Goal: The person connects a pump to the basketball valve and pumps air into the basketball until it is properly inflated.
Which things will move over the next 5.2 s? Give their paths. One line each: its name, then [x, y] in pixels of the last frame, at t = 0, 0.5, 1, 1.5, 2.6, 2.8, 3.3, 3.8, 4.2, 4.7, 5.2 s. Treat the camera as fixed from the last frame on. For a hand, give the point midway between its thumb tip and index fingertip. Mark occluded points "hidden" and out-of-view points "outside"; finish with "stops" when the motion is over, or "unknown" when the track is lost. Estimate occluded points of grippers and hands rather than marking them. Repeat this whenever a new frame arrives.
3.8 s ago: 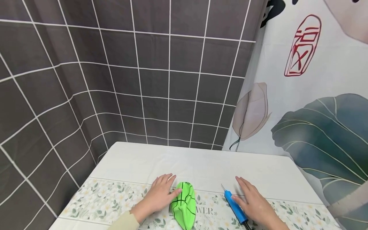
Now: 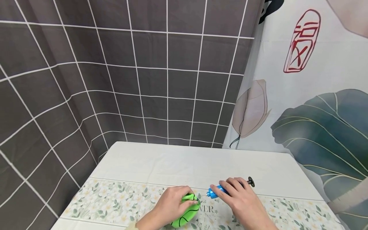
green mini basketball: [186, 211] [187, 213] [186, 214] [186, 214] [188, 215] [188, 215] [178, 210] [164, 202] [159, 195] stops
blue hand pump with black plunger: [227, 189] [225, 190] [224, 189] [222, 190] [219, 192] [218, 192] [213, 194] [199, 191] [195, 201] [199, 204] [199, 199]
left hand: [198, 203] [198, 204] [199, 203] [199, 204] [200, 206] [199, 207] [196, 198] [181, 193] [179, 193] [204, 205] [203, 200]
right hand: [223, 196] [220, 196] [215, 195] [213, 195] [209, 197] [207, 199] [208, 193] [214, 197] [206, 210] [209, 206] [215, 202]

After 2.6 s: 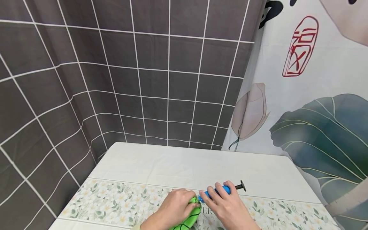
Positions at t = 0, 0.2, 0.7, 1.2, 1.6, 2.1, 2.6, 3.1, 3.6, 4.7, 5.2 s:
green mini basketball: [187, 216] [187, 216] [178, 211] [163, 203] [158, 196] stops
blue hand pump with black plunger: [219, 192] [218, 193] [213, 195] [198, 192] [194, 202] [198, 205] [198, 200] [202, 195] stops
left hand: [199, 207] [199, 208] [195, 199] [180, 194] [178, 194] [203, 206] [202, 201] [200, 197] stops
right hand: [208, 198] [207, 199] [207, 194] [214, 199] [206, 211] [208, 207] [214, 203] [238, 199] [238, 197] [226, 196] [238, 196]

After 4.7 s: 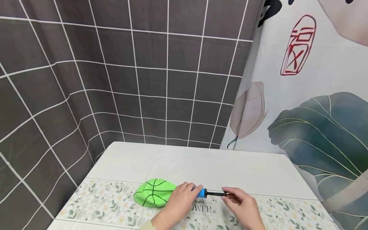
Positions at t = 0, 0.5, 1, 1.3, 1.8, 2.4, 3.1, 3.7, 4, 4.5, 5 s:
right hand: [225, 195] [237, 194] [214, 198] [214, 201] [240, 198] [224, 200] [223, 200] [238, 200] [223, 200] [216, 204] [242, 205]

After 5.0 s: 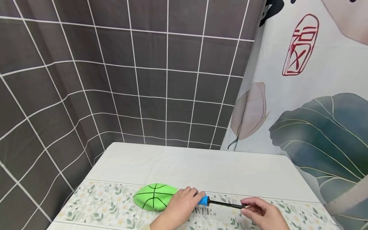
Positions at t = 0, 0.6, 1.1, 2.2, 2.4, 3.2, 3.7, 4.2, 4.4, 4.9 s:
right hand: [243, 208] [220, 205] [224, 204] [215, 205] [218, 205] [233, 204] [214, 201] [240, 204] [244, 204] [219, 202]

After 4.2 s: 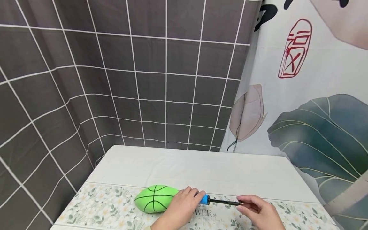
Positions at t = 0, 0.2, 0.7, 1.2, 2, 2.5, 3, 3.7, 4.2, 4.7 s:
right hand: [240, 204] [243, 204] [219, 202] [225, 205] [228, 202] [215, 204] [240, 205] [222, 204] [218, 206] [242, 207]

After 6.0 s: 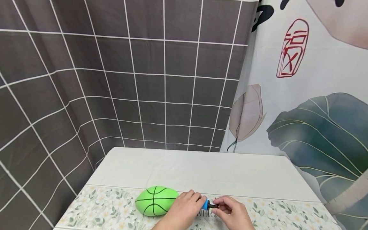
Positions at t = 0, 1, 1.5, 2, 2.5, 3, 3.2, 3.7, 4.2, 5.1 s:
right hand: [215, 208] [243, 206] [226, 206] [218, 208] [245, 208] [225, 207] [215, 207] [235, 207] stops

